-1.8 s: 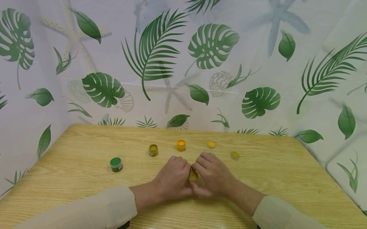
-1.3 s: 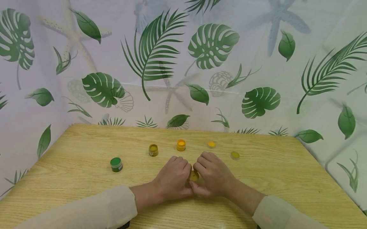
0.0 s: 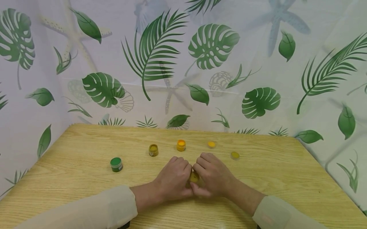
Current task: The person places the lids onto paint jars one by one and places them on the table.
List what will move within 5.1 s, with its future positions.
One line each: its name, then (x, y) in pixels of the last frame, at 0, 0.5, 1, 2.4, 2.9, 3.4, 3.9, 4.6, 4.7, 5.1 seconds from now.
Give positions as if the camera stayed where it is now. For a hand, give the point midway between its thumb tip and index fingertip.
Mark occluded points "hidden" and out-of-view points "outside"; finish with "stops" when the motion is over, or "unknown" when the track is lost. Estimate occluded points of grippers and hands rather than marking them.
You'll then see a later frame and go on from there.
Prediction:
left hand: (197, 176) (198, 177) (200, 181) (182, 175) (161, 170) (157, 166) (155, 158) (160, 151) stops
right hand: (199, 172) (200, 173) (201, 176) (219, 172) (236, 171) (249, 166) (245, 160) (238, 151) stops

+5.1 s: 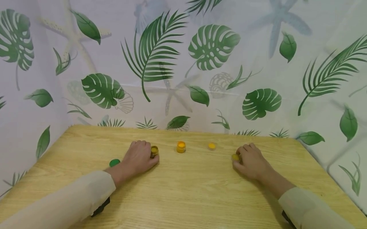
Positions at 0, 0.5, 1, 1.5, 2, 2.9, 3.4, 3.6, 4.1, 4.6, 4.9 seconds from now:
olive-yellow paint jar: (154, 151) (156, 154) (160, 157) (177, 164) (190, 161) (191, 167) (192, 169) (192, 169) (195, 171) stops
olive-yellow jar lid: (236, 158) (238, 157) (236, 159) (215, 164) (200, 160) (203, 167) (203, 166) (203, 166) (200, 166) stops
left hand: (160, 152) (162, 154) (166, 155) (182, 163) (194, 161) (194, 166) (195, 168) (195, 168) (198, 171) stops
right hand: (238, 153) (239, 155) (235, 155) (217, 161) (204, 157) (209, 162) (208, 162) (207, 162) (205, 163) (203, 164) (202, 164)

